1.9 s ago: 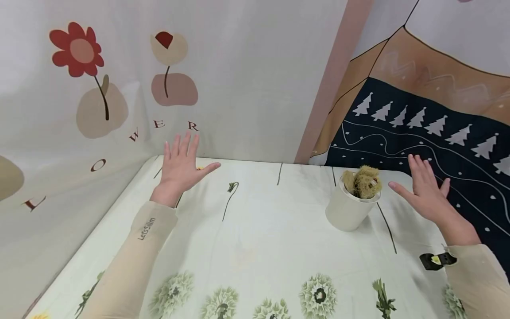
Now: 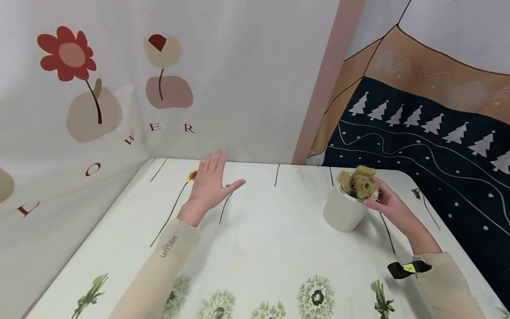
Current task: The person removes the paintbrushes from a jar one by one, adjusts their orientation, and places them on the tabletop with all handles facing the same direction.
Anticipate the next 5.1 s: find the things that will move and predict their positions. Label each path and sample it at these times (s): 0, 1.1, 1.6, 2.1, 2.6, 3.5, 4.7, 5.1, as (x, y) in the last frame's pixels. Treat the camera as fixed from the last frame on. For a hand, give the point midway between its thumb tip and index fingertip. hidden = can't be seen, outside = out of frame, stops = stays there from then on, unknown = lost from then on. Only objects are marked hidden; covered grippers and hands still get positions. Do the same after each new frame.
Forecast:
left hand: (227, 166) (260, 167) (278, 169) (296, 172) (316, 177) (336, 182) (341, 184) (340, 180)

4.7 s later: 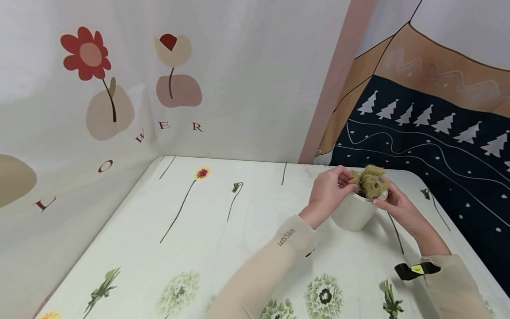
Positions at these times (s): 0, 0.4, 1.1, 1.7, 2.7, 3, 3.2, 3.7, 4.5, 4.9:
wide paintbrush with orange handle: (356, 179) (358, 178) (356, 173) (355, 174) (329, 152) (314, 155) (305, 157) (292, 168) (279, 183) (277, 190)
left hand: (349, 183) (348, 180) (345, 165) (338, 155) (311, 130) (297, 130) (289, 132) (277, 143) (265, 158) (262, 164)

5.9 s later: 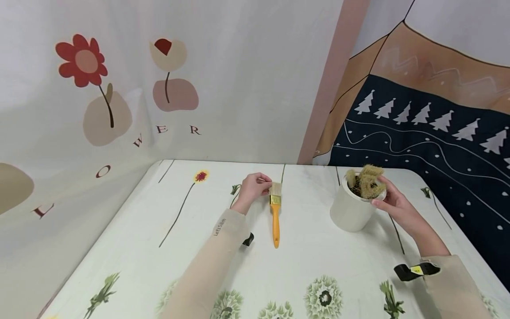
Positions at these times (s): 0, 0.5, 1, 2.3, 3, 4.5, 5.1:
narrow paintbrush with orange handle: (351, 178) (351, 178) (351, 178) (351, 178) (351, 178) (346, 165) (314, 148)
left hand: (265, 184) (266, 188) (264, 190) (278, 173) (326, 175) (330, 151) (293, 133)

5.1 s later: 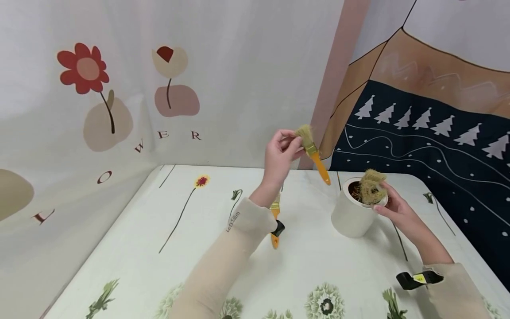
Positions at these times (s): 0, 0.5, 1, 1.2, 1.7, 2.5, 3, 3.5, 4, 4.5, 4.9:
narrow paintbrush with orange handle: (313, 153) (274, 162) (258, 187) (256, 199) (257, 212) (259, 217) stops
left hand: (293, 138) (255, 145) (243, 168) (243, 177) (247, 193) (246, 192) (257, 181) (289, 176) (333, 184) (359, 197) (360, 195)

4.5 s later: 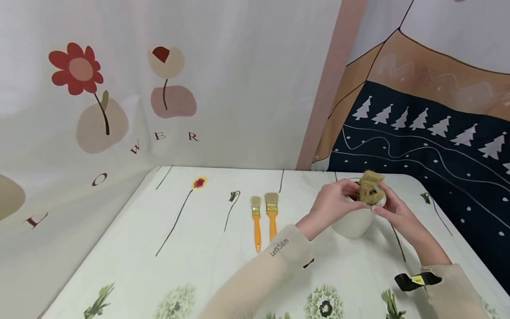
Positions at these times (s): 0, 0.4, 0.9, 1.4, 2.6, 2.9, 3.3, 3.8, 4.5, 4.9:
medium paintbrush with orange handle: (366, 193) (366, 194) (367, 194) (361, 191) (292, 154) (268, 158) (242, 176) (237, 194) (239, 211) (240, 215)
left hand: (357, 198) (358, 196) (356, 192) (354, 179) (271, 133) (246, 137) (221, 153) (219, 170) (227, 188) (229, 193)

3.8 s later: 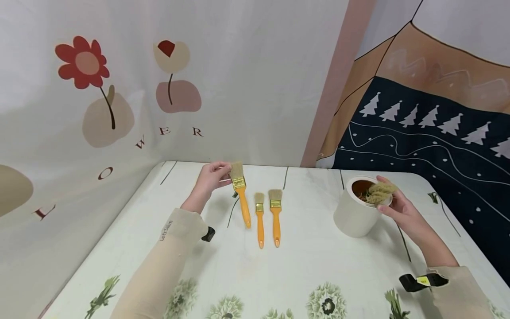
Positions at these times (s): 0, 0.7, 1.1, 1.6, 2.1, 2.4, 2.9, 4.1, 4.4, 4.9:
medium paintbrush with orange handle: (241, 191) (242, 207) (244, 211) (244, 211) (239, 210) stops
left hand: (223, 166) (231, 184) (233, 189) (233, 184) (237, 175) (250, 169) (280, 165) (367, 200) (369, 199) (364, 190)

